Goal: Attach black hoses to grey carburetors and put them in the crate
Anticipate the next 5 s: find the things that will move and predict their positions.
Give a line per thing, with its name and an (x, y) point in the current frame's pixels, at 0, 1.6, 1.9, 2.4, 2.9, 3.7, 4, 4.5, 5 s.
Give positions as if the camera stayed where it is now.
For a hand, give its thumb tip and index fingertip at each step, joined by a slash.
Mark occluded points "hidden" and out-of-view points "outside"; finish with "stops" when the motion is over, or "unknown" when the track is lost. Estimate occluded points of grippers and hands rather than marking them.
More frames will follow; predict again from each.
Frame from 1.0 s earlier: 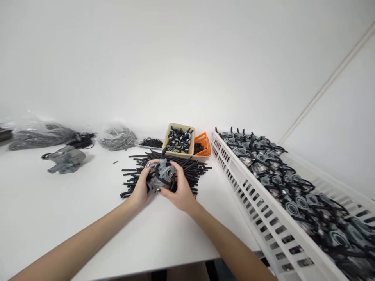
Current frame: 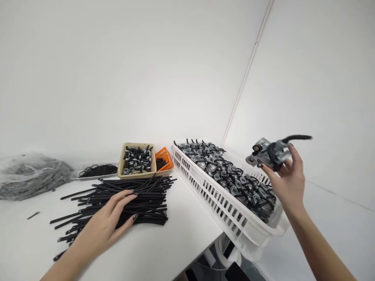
grey carburetor: outside outside outside outside outside outside outside (134, 239) (138, 227)
metal cap with curved black tube: hidden hidden hidden hidden hidden (166, 169) (163, 175) (159, 185) (150, 199)
left hand: (132, 215)/(136, 196) (134, 212)/(136, 197) (135, 216)/(139, 200) (135, 217)/(141, 203) (137, 223)/(142, 208) outside outside (139, 227)/(127, 243) (145, 237)/(144, 205)
right hand: (262, 163)/(289, 145) (228, 148)/(228, 146) (223, 145)/(225, 144) (144, 163)/(141, 160) (136, 163)/(134, 161) (165, 174)/(166, 168) (164, 178)/(162, 174) (155, 184)/(152, 181) (149, 205)/(144, 201)

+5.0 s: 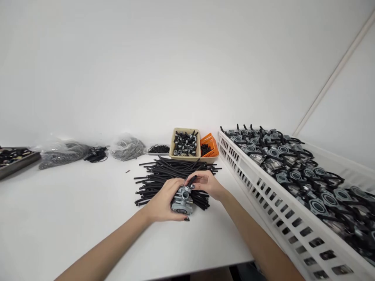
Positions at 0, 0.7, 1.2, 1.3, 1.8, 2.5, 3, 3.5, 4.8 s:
left hand: (187, 214)/(187, 186) (192, 206)/(188, 190) (192, 205)/(188, 189) (192, 205)/(188, 190) (192, 204)/(187, 190) stops

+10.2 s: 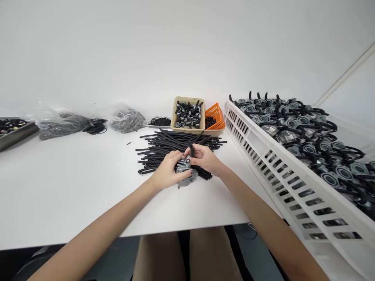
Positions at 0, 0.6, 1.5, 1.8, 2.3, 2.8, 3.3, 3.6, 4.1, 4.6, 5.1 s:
right hand: (185, 161)/(186, 156) (188, 163)/(187, 156) (187, 165)/(188, 158) (191, 161)/(186, 157) (191, 163)/(187, 158) (191, 160)/(186, 158) (190, 161)/(186, 157) (190, 161)/(187, 157) (192, 158)/(186, 157) (190, 161)/(184, 160) (191, 163)/(185, 159)

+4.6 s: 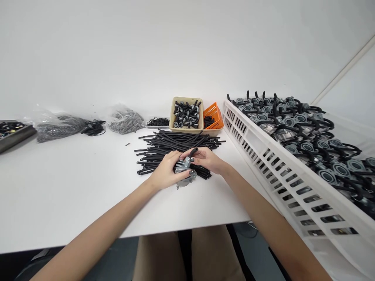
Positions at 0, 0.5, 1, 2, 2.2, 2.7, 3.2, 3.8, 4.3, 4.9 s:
grey carburetor: (185, 171) (184, 171) (184, 170) (187, 170) (192, 176) (188, 175) (189, 176) (179, 165) (164, 151) (164, 151)
metal cap with curved black tube: (192, 153) (191, 154) (191, 153) (192, 157) (197, 152) (195, 149) (198, 152) (185, 141) (159, 127) (159, 126)
long black hose: hidden hidden hidden hidden hidden hidden hidden (196, 122) (234, 130) (236, 131)
left hand: (191, 171)/(189, 161) (190, 170)/(189, 161) (190, 170)/(188, 157) (188, 172)/(189, 150) (187, 165)/(191, 150) (185, 162)/(191, 156) (186, 165)/(192, 160) (175, 154)/(181, 149) (156, 140)/(161, 138) (156, 141)/(161, 139)
right hand: (189, 161)/(183, 160) (190, 163)/(184, 160) (193, 155)/(186, 153) (190, 162)/(186, 162) (198, 158)/(190, 159) (197, 145)/(192, 135) (194, 148)/(190, 149) (212, 134)/(210, 130) (234, 127)/(232, 127) (205, 134)/(205, 143)

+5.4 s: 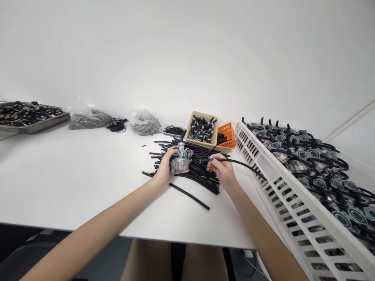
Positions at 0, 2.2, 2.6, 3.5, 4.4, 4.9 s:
grey carburetor: (181, 160) (176, 160) (182, 162) (184, 164) (187, 173) (189, 177)
metal cap with curved black tube: (182, 137) (176, 138) (183, 139) (187, 141) (195, 151) (198, 156)
long black hose: (238, 162) (225, 181) (204, 148) (196, 159) (182, 149) (179, 162)
left hand: (177, 149)/(180, 147) (167, 150)/(172, 149) (172, 151)/(178, 148) (175, 148)/(183, 150) (178, 154)/(186, 159) (186, 157)/(190, 162)
right hand: (209, 158)/(210, 160) (189, 171)/(193, 173) (191, 168)/(198, 156) (193, 172)/(193, 154) (194, 187)/(199, 146) (196, 191)/(198, 147)

